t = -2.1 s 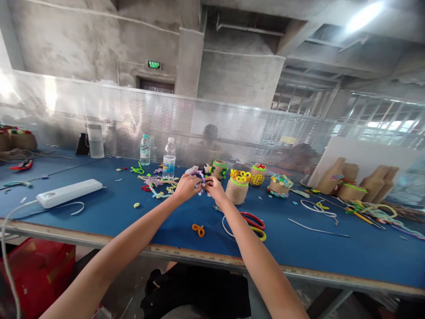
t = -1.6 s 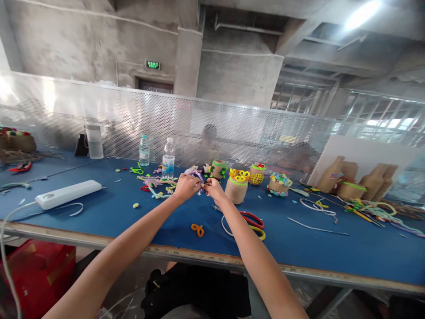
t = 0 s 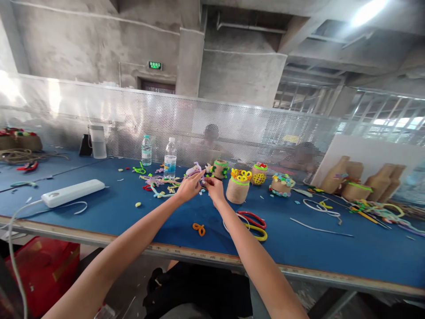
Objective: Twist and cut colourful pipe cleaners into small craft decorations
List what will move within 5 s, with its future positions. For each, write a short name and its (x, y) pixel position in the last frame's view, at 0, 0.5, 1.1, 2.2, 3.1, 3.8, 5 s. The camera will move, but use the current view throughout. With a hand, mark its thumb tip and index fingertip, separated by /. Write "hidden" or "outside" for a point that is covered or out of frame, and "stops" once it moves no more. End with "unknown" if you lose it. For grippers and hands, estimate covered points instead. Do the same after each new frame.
left hand: (198, 184)/(206, 170) (198, 182)/(204, 171) (197, 184)/(201, 174) (200, 181)/(202, 171) (196, 177)/(198, 172) (197, 175)/(194, 169) (203, 183)/(201, 173)

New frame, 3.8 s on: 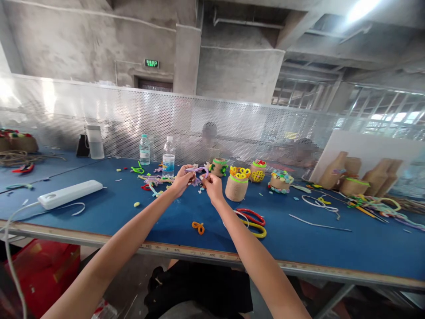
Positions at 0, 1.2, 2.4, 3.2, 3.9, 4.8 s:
left hand: (196, 174)/(192, 168) (201, 182)/(199, 172) (190, 175)/(189, 166) (191, 179)/(193, 168) (188, 178)/(191, 166) (189, 168)/(191, 165)
right hand: (201, 177)/(200, 178) (206, 184)/(203, 185) (207, 176)/(211, 183) (208, 178)/(211, 185) (207, 178)/(207, 184) (218, 168)/(225, 179)

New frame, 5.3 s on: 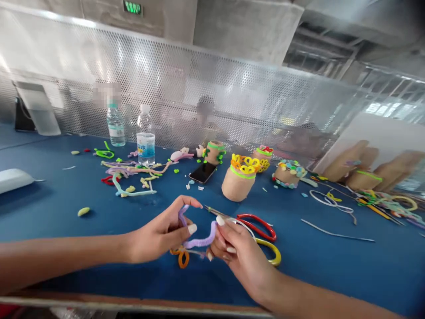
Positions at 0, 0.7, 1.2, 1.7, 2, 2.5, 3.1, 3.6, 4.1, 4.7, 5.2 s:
purple pipe cleaner: (198, 242) (198, 221) (208, 230) (209, 221) (206, 220) (198, 219) (200, 222) (202, 222) (202, 218) (200, 216) (199, 213)
orange looped pipe cleaner: (181, 256) (181, 256) (181, 256) hidden hidden hidden (163, 190) (163, 192) hidden hidden hidden
left hand: (197, 225)/(198, 210) (182, 201)/(185, 198) (200, 225)/(207, 206) (193, 219)/(195, 212) (185, 216)/(187, 214) (184, 217)/(195, 210) (186, 215)/(192, 212) (187, 213)/(191, 215) (185, 211)/(186, 215) (184, 205)/(188, 210) (183, 201)/(184, 205)

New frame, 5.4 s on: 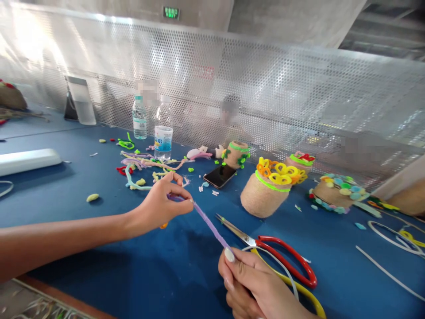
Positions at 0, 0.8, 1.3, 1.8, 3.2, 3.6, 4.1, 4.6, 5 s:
purple pipe cleaner: (209, 223) (218, 240) (223, 243) (210, 228) (228, 255) (228, 255) (228, 253) (197, 255) (206, 245)
orange looped pipe cleaner: (163, 225) (180, 211) (196, 229) (192, 233) (231, 220) (230, 212) (229, 214) (204, 255) (206, 250)
left hand: (191, 203)/(193, 206) (182, 172)/(186, 177) (195, 197)/(202, 191) (199, 201)/(203, 195) (192, 217)/(189, 222) (195, 222)/(186, 221) (187, 200)/(200, 191) (187, 203)/(202, 203) (196, 197)/(196, 199)
right hand: (223, 248)/(228, 280) (230, 253)/(211, 232) (220, 303)/(197, 263) (218, 279)/(193, 242) (236, 218)/(227, 236) (236, 217)/(223, 221) (234, 218)/(224, 222) (218, 291)/(194, 272) (222, 277)/(200, 263)

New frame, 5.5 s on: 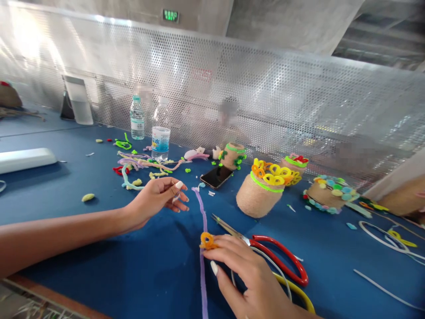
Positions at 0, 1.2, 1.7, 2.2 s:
purple pipe cleaner: (203, 252) (158, 255) (174, 271) (173, 277)
orange looped pipe cleaner: (207, 242) hidden (166, 291) (169, 290)
left hand: (189, 185)/(184, 191) (195, 196)/(191, 203) (172, 206)/(178, 201) (140, 280)/(170, 254)
right hand: (222, 265)/(203, 257) outside outside/(157, 310) outside/(159, 312)

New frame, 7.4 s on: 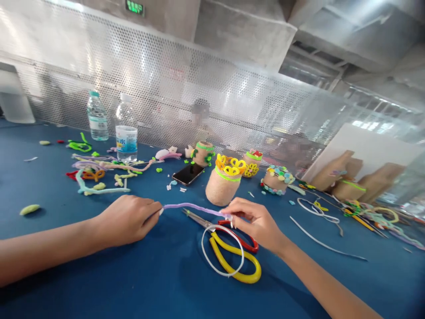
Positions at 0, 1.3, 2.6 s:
purple pipe cleaner: (194, 207) (122, 220) (136, 219)
right hand: (229, 216)/(221, 215) (198, 227)/(191, 231) (236, 193)/(234, 205)

